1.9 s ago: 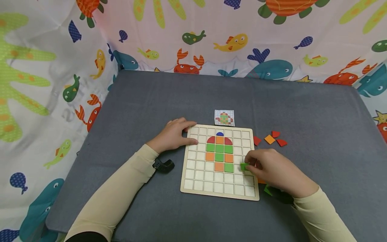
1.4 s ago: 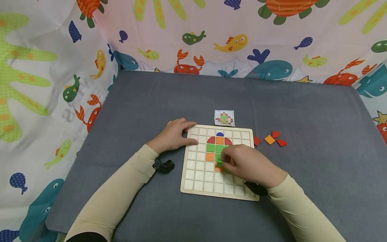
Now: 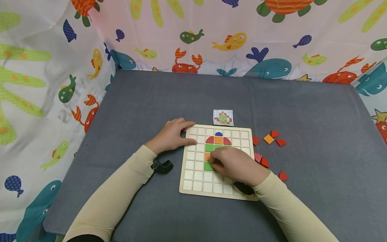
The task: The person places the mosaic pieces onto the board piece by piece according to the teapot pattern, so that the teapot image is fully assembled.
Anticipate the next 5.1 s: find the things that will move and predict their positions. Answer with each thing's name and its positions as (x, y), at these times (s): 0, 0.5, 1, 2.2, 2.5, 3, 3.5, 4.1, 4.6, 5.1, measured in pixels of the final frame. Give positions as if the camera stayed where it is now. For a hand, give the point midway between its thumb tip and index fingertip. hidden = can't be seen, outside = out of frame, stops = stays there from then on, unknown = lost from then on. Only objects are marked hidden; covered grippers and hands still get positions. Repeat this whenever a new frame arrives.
orange square tile: (268, 139) (268, 139) hidden (265, 142) (261, 143) (237, 166) (228, 178) stops
right hand: (216, 165) (235, 148) (259, 138) (265, 142) (259, 147) (239, 167) (232, 179) (234, 180) (252, 169) (263, 186)

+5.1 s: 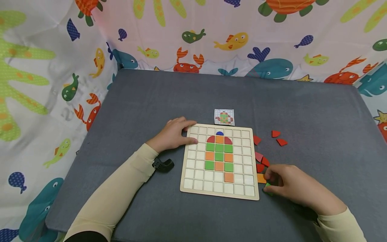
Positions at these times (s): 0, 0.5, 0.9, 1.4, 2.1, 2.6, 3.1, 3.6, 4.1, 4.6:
green square tile: (268, 188) (270, 188) (264, 185) (238, 177) (220, 176) stops
right hand: (264, 186) (268, 188) (261, 186) (239, 180) (219, 178) (218, 179) (230, 174) (254, 174) (261, 179) (263, 177)

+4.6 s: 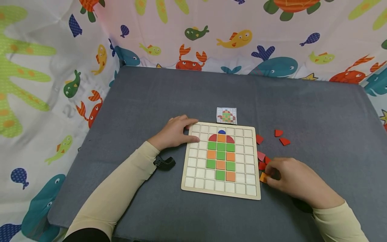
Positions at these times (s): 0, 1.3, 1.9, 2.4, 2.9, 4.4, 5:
orange square tile: (264, 177) (230, 171) (209, 171) stops
right hand: (266, 177) (235, 171) (214, 172) (214, 174) (210, 174) (256, 139) (259, 141)

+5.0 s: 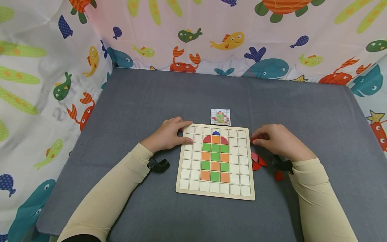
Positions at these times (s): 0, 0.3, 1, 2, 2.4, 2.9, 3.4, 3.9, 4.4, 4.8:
red quarter-circle tile: (253, 141) (247, 142) (235, 149) stops
red quarter-circle tile: (255, 157) (255, 157) hidden hidden (254, 156) (257, 153) (247, 155) (244, 158) stops
right hand: (252, 141) (247, 143) (237, 148) (243, 150) (251, 153) (254, 154) (250, 158) (247, 160) stops

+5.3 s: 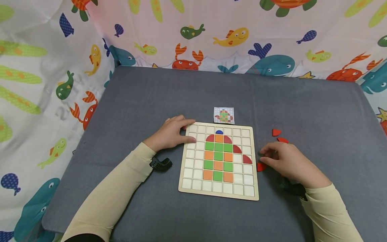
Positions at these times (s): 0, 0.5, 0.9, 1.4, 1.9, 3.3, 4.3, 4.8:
red quarter-circle tile: hidden (267, 160) (262, 161) (250, 166) (247, 168) stops
red quarter-circle tile: (261, 167) (261, 167) (261, 167) hidden hidden (260, 166) (241, 176) (237, 177)
right hand: (259, 157) (264, 161) (261, 160) (253, 167) (250, 169) (260, 168) (242, 177) (239, 178)

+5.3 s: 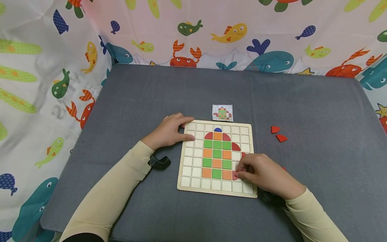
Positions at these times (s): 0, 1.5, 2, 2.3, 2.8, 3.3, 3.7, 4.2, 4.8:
red quarter-circle tile: (281, 138) (270, 138) (234, 133) (216, 138) (199, 148) (197, 154) stops
right hand: (237, 175) (268, 141) (236, 136) (217, 139) (201, 149) (198, 152) (197, 152) (197, 153) (229, 133)

